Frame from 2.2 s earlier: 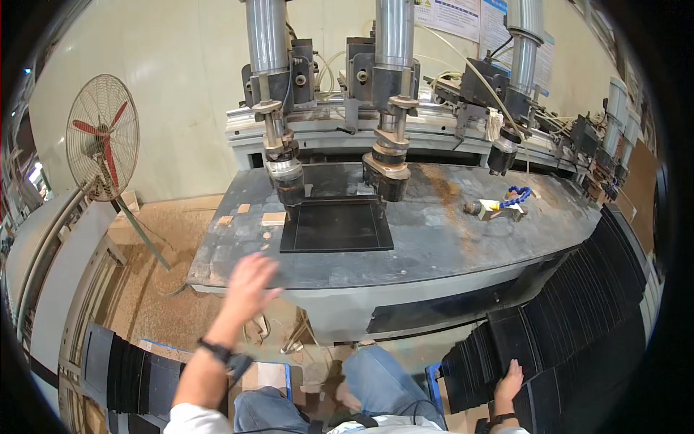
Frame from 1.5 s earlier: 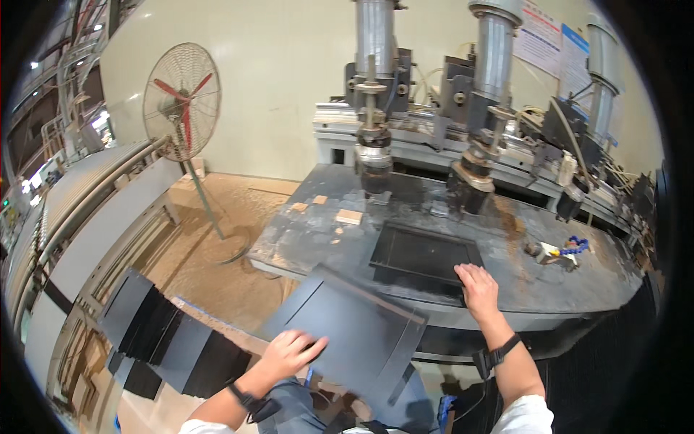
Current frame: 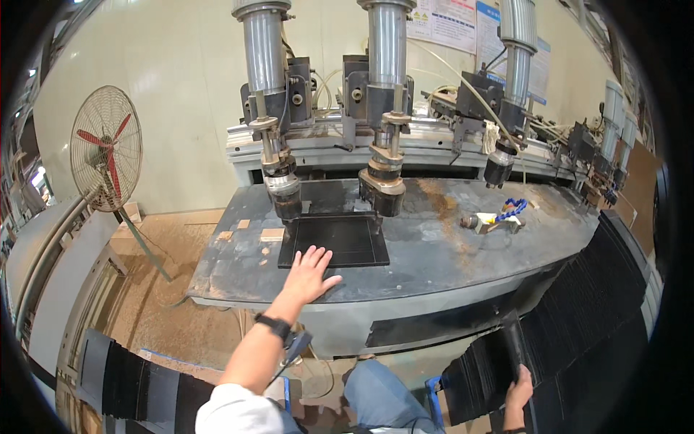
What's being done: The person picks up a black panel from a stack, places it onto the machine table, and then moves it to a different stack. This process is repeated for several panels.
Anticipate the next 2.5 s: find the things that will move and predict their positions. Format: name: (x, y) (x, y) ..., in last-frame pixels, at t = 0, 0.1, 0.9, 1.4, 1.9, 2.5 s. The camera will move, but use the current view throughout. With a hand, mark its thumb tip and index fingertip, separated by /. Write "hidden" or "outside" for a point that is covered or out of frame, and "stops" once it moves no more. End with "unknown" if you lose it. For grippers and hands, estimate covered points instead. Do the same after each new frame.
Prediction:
black panel: (334, 240) (332, 240) (144, 374) (93, 369) (89, 374) (89, 374)
black panel: (514, 347) (527, 333) (326, 238) (306, 255) (306, 255) hidden
left hand: (338, 281)/(328, 253) (344, 278)/(329, 252) (143, 402)/(139, 390) (118, 378)/(99, 369) (253, 344)/(244, 327) (354, 385)/(349, 373)
right hand: (517, 383)/(523, 366) (524, 379)/(530, 361) (371, 262)/(369, 244) (422, 261)/(425, 246) (391, 319)/(393, 304) (342, 331)/(345, 316)

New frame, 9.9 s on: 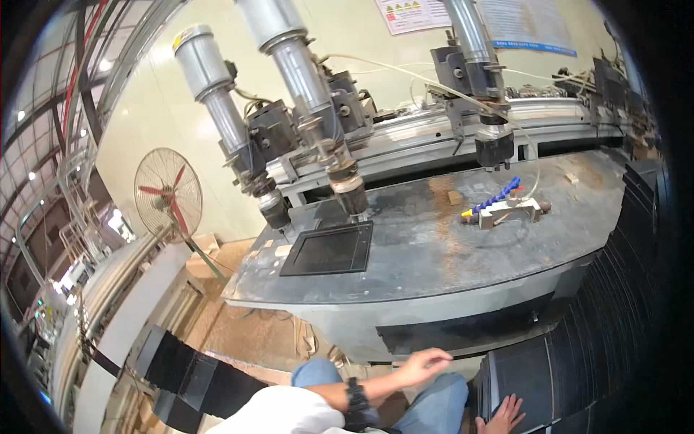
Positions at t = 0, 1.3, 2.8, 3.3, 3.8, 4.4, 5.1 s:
black panel: (329, 250) (329, 250) (223, 363) (187, 387) (137, 343) (133, 333) (133, 333)
black panel: (520, 380) (520, 380) (337, 277) (330, 247) (339, 248) (339, 248) (325, 256)
black panel: hidden hidden hidden hidden hidden (539, 376) (426, 266)
left hand: (446, 366)/(449, 360) (366, 320)/(350, 284) (247, 391)/(249, 378) (193, 418)/(190, 410) (146, 354)/(144, 347) (204, 330)/(200, 317) (342, 292)/(328, 267)
right hand: (478, 421)/(508, 399) (501, 414)/(520, 391) (367, 289)/(350, 279) (344, 272)/(344, 255) (401, 283)/(396, 260) (500, 424)/(529, 407) (462, 330)/(444, 305)

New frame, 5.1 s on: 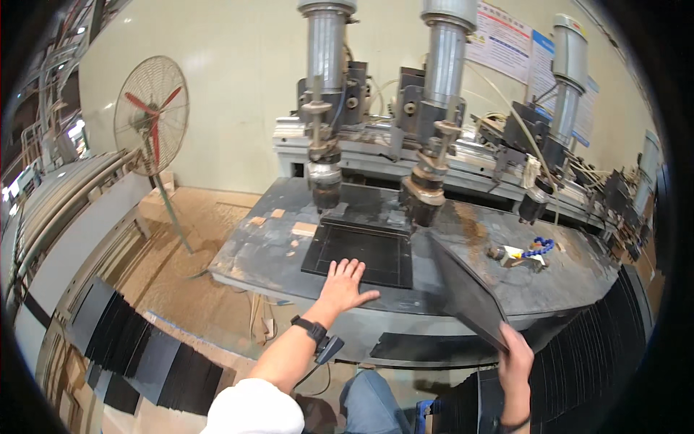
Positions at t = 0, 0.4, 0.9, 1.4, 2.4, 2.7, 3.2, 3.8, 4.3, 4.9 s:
black panel: (359, 253) (254, 366) (87, 309) (87, 305) (87, 305) (87, 305) hidden hidden hidden hidden
black panel: (468, 291) (369, 250) (368, 244) (362, 247) (273, 361) (100, 312) (87, 308) (87, 308) (87, 308) hidden
black panel: hidden hidden hidden (499, 397) (380, 255) (378, 242) (370, 249) (357, 246) (325, 320) (87, 298)
black panel: hidden hidden hidden hidden hidden hidden (491, 395) (520, 391) (388, 273) (370, 242)
left hand: (373, 296)/(359, 265) (227, 386)/(238, 376) (93, 322)/(91, 309) (151, 299)/(144, 285) (240, 375)/(251, 365) (98, 337)/(98, 326) (98, 322)/(83, 307) (374, 281)/(361, 254) (300, 345)/(315, 332) (83, 314)/(83, 303)
right hand: (505, 350)/(502, 330) (389, 286)/(391, 267) (401, 281)/(402, 262) (464, 429)/(492, 413) (402, 285)/(398, 269) (394, 274)/(395, 257) (502, 381)/(518, 368) (507, 429)/(517, 415) (435, 298)/(426, 282) (389, 276)/(388, 255)

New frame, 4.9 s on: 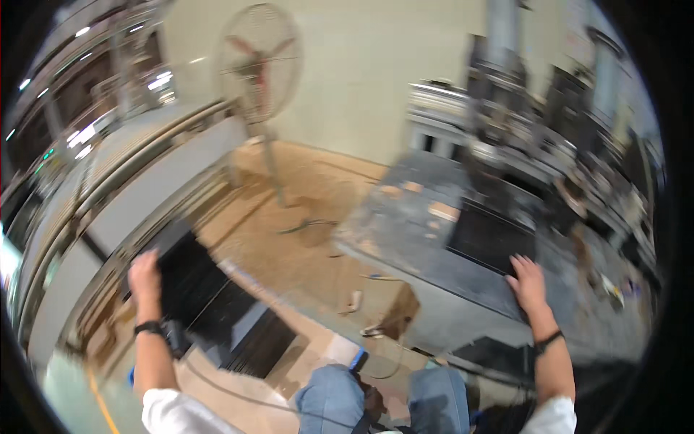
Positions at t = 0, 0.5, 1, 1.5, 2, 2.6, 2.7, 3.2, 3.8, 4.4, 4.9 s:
black panel: (492, 238) (483, 244) (481, 240) (433, 323) (161, 249) (157, 259) (157, 259) (157, 259) (157, 259) hidden hidden
black panel: hidden (534, 429) (566, 426) (513, 275) (497, 241) (491, 242) (491, 242) (492, 242) (249, 310) hidden hidden
black panel: hidden hidden hidden hidden hidden (528, 432) (528, 432) (600, 361) (495, 240) (504, 245) (504, 245)
left hand: (153, 265)/(155, 253) (226, 252)/(220, 231) (495, 283)/(488, 251) (399, 344)/(423, 334) (154, 269)/(158, 255) (266, 252)/(275, 228) (377, 267)/(393, 253) (498, 288)/(493, 254) (230, 334)/(235, 325) unknown
right hand: (510, 280)/(515, 258) outside outside (537, 305)/(535, 289) (512, 281)/(517, 261) outside outside (576, 420)/(592, 400) (513, 281)/(516, 263) (548, 397)/(569, 390) outside

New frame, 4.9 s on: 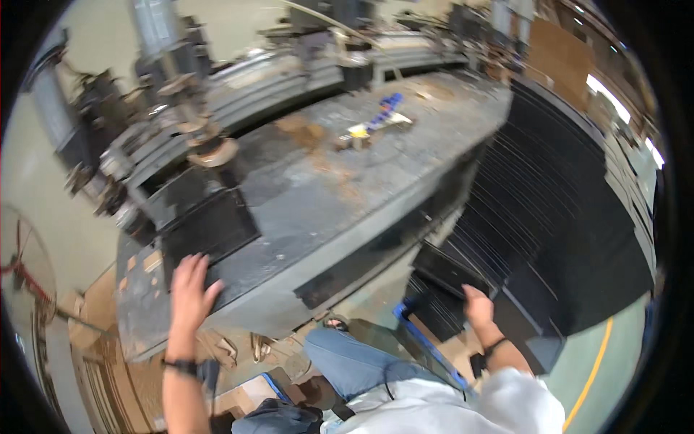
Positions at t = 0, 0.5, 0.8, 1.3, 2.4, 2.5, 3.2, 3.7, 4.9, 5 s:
black panel: (208, 233) (197, 294) (170, 421) hidden hidden hidden hidden hidden hidden hidden
black panel: (452, 271) (275, 238) (217, 231) (202, 238) (210, 236) (213, 242) outside hidden hidden hidden
black panel: hidden hidden hidden hidden (433, 204) (399, 199) (223, 219) (218, 230) (230, 348) (209, 389)
black panel: hidden hidden hidden hidden hidden hidden hidden hidden (246, 246) (228, 236)
left hand: (216, 288)/(204, 263) (247, 318)/(231, 291) outside/(187, 427) unknown
right hand: (473, 302)/(468, 287) (360, 234)/(332, 226) (267, 243)/(251, 227) (262, 248)/(243, 226) (481, 260)/(472, 240) (467, 253)/(454, 233) (259, 236)/(245, 224) (390, 296)/(387, 279) (293, 249)/(274, 240) (273, 252)/(260, 236)

